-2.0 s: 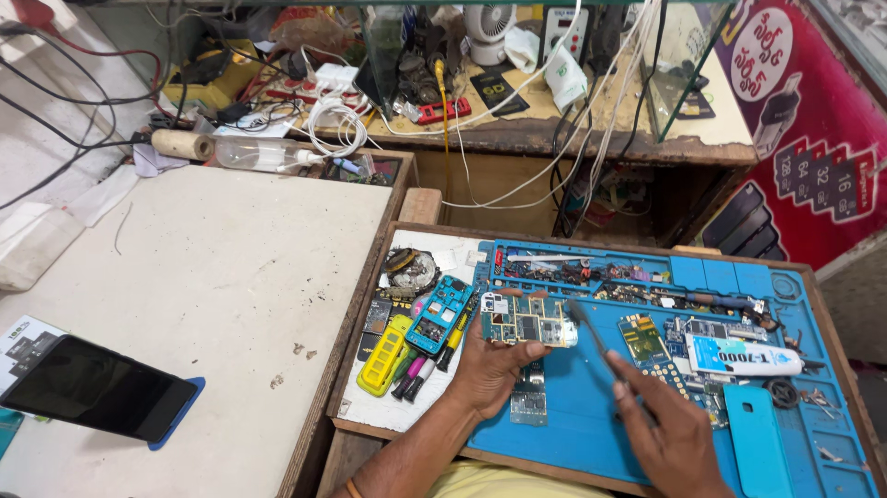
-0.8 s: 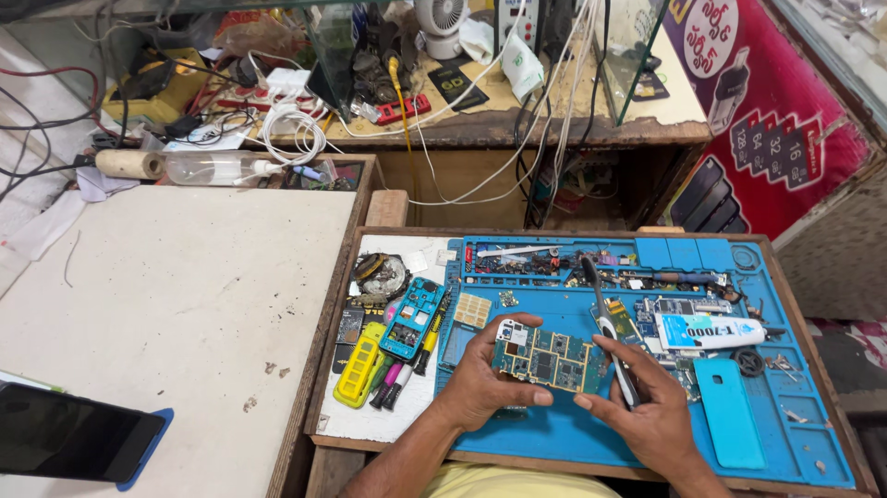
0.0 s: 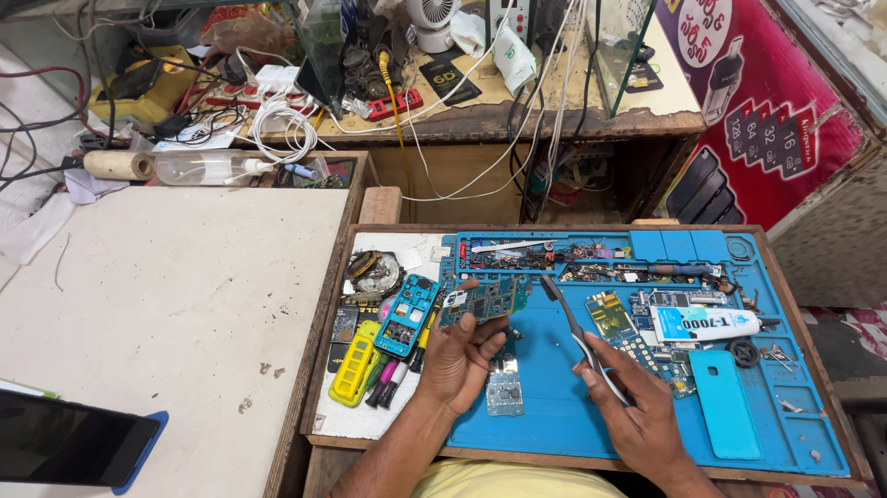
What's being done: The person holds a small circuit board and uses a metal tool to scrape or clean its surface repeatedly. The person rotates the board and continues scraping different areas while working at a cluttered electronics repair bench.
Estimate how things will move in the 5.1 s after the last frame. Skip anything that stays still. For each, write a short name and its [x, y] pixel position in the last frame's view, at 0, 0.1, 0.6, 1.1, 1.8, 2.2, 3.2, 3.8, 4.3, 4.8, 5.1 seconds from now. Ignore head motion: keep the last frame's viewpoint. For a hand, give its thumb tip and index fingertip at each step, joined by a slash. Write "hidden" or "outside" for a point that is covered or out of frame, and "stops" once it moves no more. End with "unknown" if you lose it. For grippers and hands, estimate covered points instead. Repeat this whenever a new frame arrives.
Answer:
green phone circuit board: [485, 300] [485, 300] [484, 302] [488, 307] [492, 313] [492, 311] [496, 319] [496, 349] [491, 337] [489, 332] [470, 320]
dark toothbrush cleaning tool: [582, 340] [581, 340] [573, 349] [588, 340] [569, 357] [565, 357] [558, 362] [552, 367] [539, 375] [551, 356] [537, 385]
left hand: [468, 317]/[474, 284] [463, 316]/[475, 286] [467, 316]/[479, 289] [454, 318]/[483, 294] [459, 321]/[487, 297] [459, 321]/[486, 296] [499, 339]/[489, 294] [465, 309]/[501, 280] [457, 302]/[487, 272] [460, 298]/[484, 269] [427, 291]/[453, 263]
right hand: [588, 380]/[590, 336] [588, 380]/[587, 339] [580, 385]/[578, 345] [592, 372]/[592, 333] [579, 391]/[576, 351] [575, 391]/[573, 351] [568, 393]/[555, 350] [566, 399]/[550, 359] [554, 408]/[538, 368] [567, 389]/[553, 346] [557, 415]/[534, 377]

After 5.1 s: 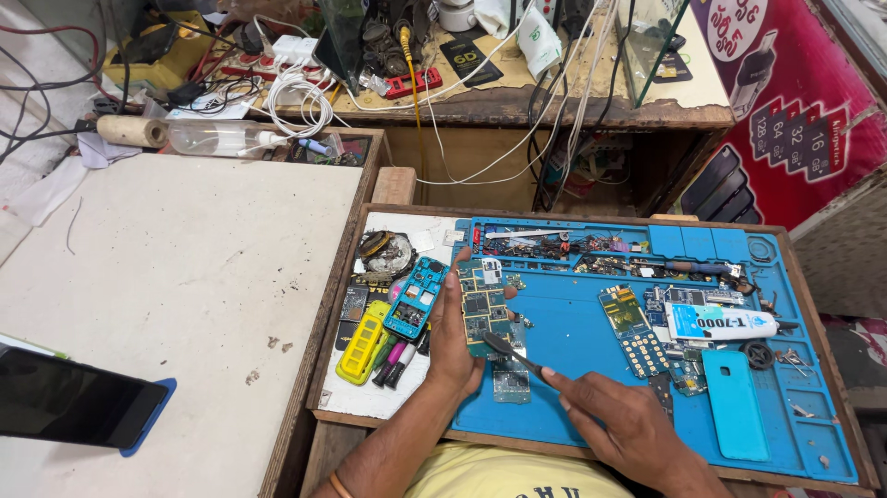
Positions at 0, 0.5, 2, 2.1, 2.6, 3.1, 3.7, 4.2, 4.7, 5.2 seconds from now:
green phone circuit board: [485, 307] [525, 342] [510, 320] [511, 320] [494, 308] [478, 298] [500, 325] [521, 315] [561, 342] [557, 348]
dark toothbrush cleaning tool: [549, 376] [565, 350] [557, 354] [549, 365] [543, 371] [546, 366] [588, 334] [587, 339] [587, 326] [583, 330]
left hand: [444, 276]/[471, 248] [500, 301]/[534, 278] [482, 301]/[501, 263] [483, 301]/[500, 263] [460, 293]/[470, 254] [436, 285]/[449, 250] [461, 283]/[505, 261] [522, 327]/[530, 281] [538, 328]/[539, 296] [537, 326]/[540, 328]
right hand: [567, 407]/[547, 368] [574, 383]/[568, 343] [563, 390]/[557, 349] [560, 394]/[551, 353] [557, 404]/[545, 360] [554, 402]/[546, 360] [593, 373]/[581, 343] [573, 387]/[577, 355] [585, 363]/[578, 363] [582, 373]/[575, 373]

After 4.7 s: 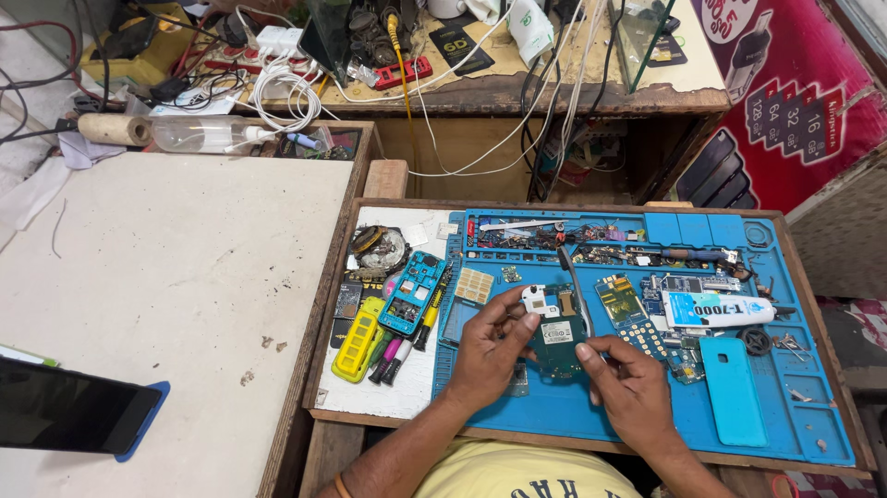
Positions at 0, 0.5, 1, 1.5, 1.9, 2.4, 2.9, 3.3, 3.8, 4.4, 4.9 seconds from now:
green phone circuit board: [557, 333] [554, 340] [547, 336] [551, 333] [552, 329] [553, 332] [545, 327] [552, 322] [549, 318] stops
dark toothbrush cleaning tool: [583, 317] [579, 320] [575, 332] [578, 326] [577, 330] [579, 332] [572, 339] [578, 332] [587, 319] [591, 319] [585, 332]
left hand: [533, 320]/[535, 287] [532, 318]/[535, 320] [527, 316]/[531, 318] [532, 320]/[537, 318] [528, 319]/[537, 309] [532, 321]/[538, 316] [526, 312]/[534, 308] [535, 322]/[538, 294] [537, 324]/[524, 282] [542, 330]/[523, 284] [566, 359]/[550, 287]
right hand: [581, 354]/[575, 354] [579, 364]/[572, 364] [571, 372]/[568, 370] [575, 368]/[569, 366] [579, 365]/[568, 370] [579, 367]/[568, 371] [574, 373]/[560, 368] [581, 368]/[568, 371] [578, 369]/[580, 357] [580, 365]/[577, 351] [572, 378]/[575, 359]

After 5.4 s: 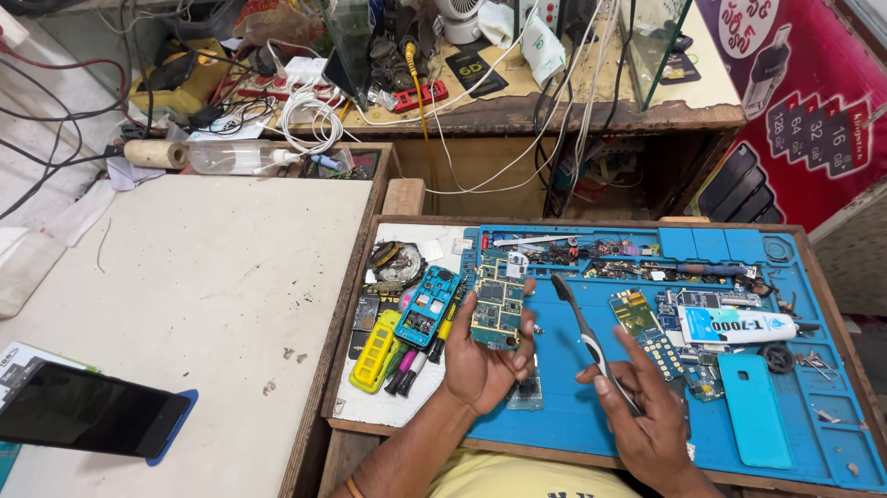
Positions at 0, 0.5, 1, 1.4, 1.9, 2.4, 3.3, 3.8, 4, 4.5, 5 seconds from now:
green phone circuit board: [499, 299] [517, 315] [528, 327] [526, 326] [541, 333] [515, 319] [523, 310] [526, 316] [530, 320] [521, 309] [518, 312]
dark toothbrush cleaning tool: [593, 346] [574, 361] [583, 348] [579, 351] [590, 350] [578, 359] [586, 348] [585, 371] [596, 348] [580, 362] [593, 346]
left hand: [467, 292]/[531, 283] [484, 302]/[552, 307] [497, 313]/[555, 326] [495, 310]/[559, 323] [514, 321]/[559, 338] [487, 306]/[545, 308] [535, 336]/[538, 294] [546, 349]/[544, 296] [544, 353]/[546, 301] [523, 331]/[533, 289] [527, 330]/[533, 292]
right hand: [605, 386]/[618, 335] [587, 391]/[582, 358] [589, 378]/[589, 347] [589, 381]/[588, 350] [594, 377]/[596, 343] [588, 388]/[581, 356] [600, 378]/[593, 347] [605, 395]/[594, 364] [614, 379]/[606, 347] [599, 390]/[590, 357] [606, 376]/[603, 346]

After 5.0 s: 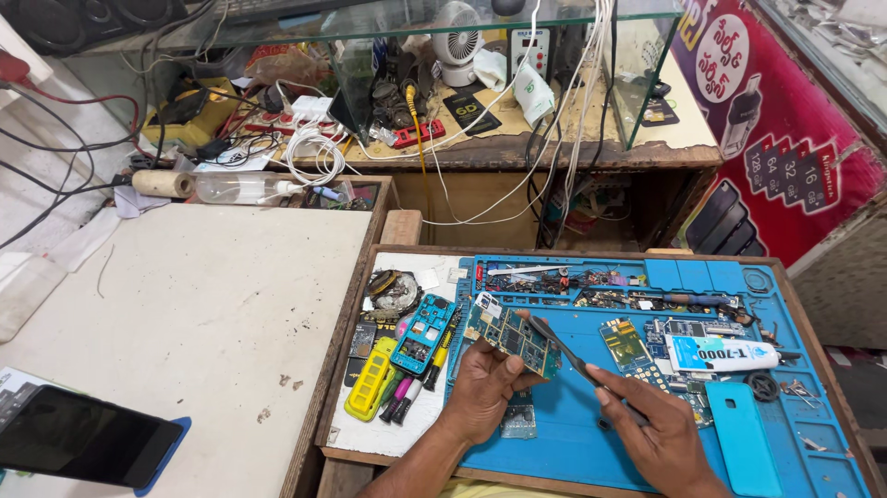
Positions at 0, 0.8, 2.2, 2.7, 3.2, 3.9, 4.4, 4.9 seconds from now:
green phone circuit board: [513, 336] [508, 326] [522, 336] [541, 354] [532, 344] [505, 324] [510, 325] [551, 362]
dark toothbrush cleaning tool: [586, 371] [572, 386] [574, 384] [587, 373] [574, 384] [568, 394] [566, 393] [597, 368]
left hand: [521, 354]/[527, 317] [503, 346]/[520, 311] [503, 347]/[539, 329] [518, 356]/[558, 363] [508, 347]/[549, 348] [475, 325]/[519, 320] [479, 325]/[525, 322] [527, 366]/[566, 365]
right hand: [599, 401]/[596, 371] [588, 414]/[580, 379] [588, 415]/[581, 379] [599, 404]/[596, 369] [588, 417]/[581, 379] [589, 423]/[573, 386] [586, 424]/[573, 390] [607, 399]/[608, 366]

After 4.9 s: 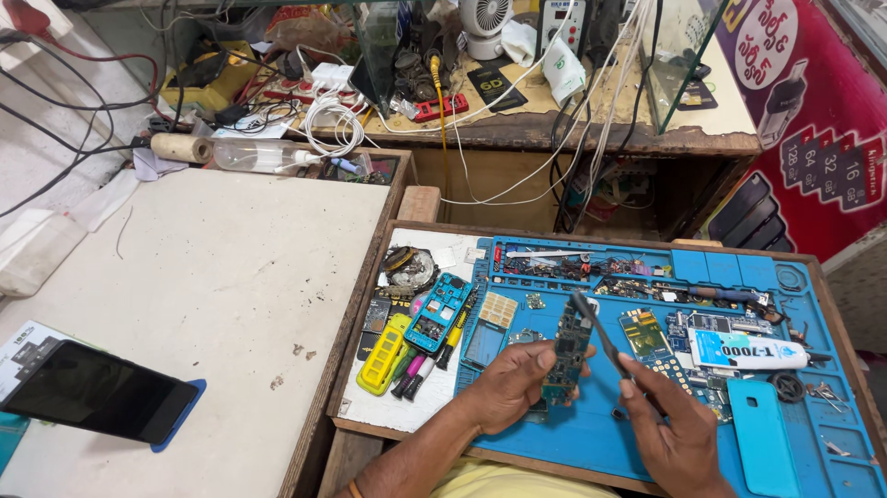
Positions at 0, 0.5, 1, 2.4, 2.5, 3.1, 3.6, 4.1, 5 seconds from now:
green phone circuit board: [570, 350] [525, 308] [516, 306] [533, 308] [542, 314] [553, 323] [550, 323] [561, 333] [532, 321]
dark toothbrush cleaning tool: [617, 358] [585, 377] [578, 386] [592, 369] [593, 374] [597, 370] [591, 375] [605, 363] [599, 356]
left hand: [546, 353]/[585, 354] [527, 334]/[534, 292] [517, 325]/[522, 283] [521, 324]/[547, 298] [528, 328]/[558, 305] [524, 322]/[571, 324] [518, 323]/[568, 326] [540, 338]/[579, 329] [553, 354]/[541, 291]
right hand: [625, 391]/[629, 357] [599, 410]/[592, 377] [594, 418]/[584, 384] [606, 401]/[599, 368] [604, 404]/[598, 368] [608, 400]/[605, 367] [602, 406]/[595, 369] [617, 396]/[613, 359] [614, 391]/[607, 347]

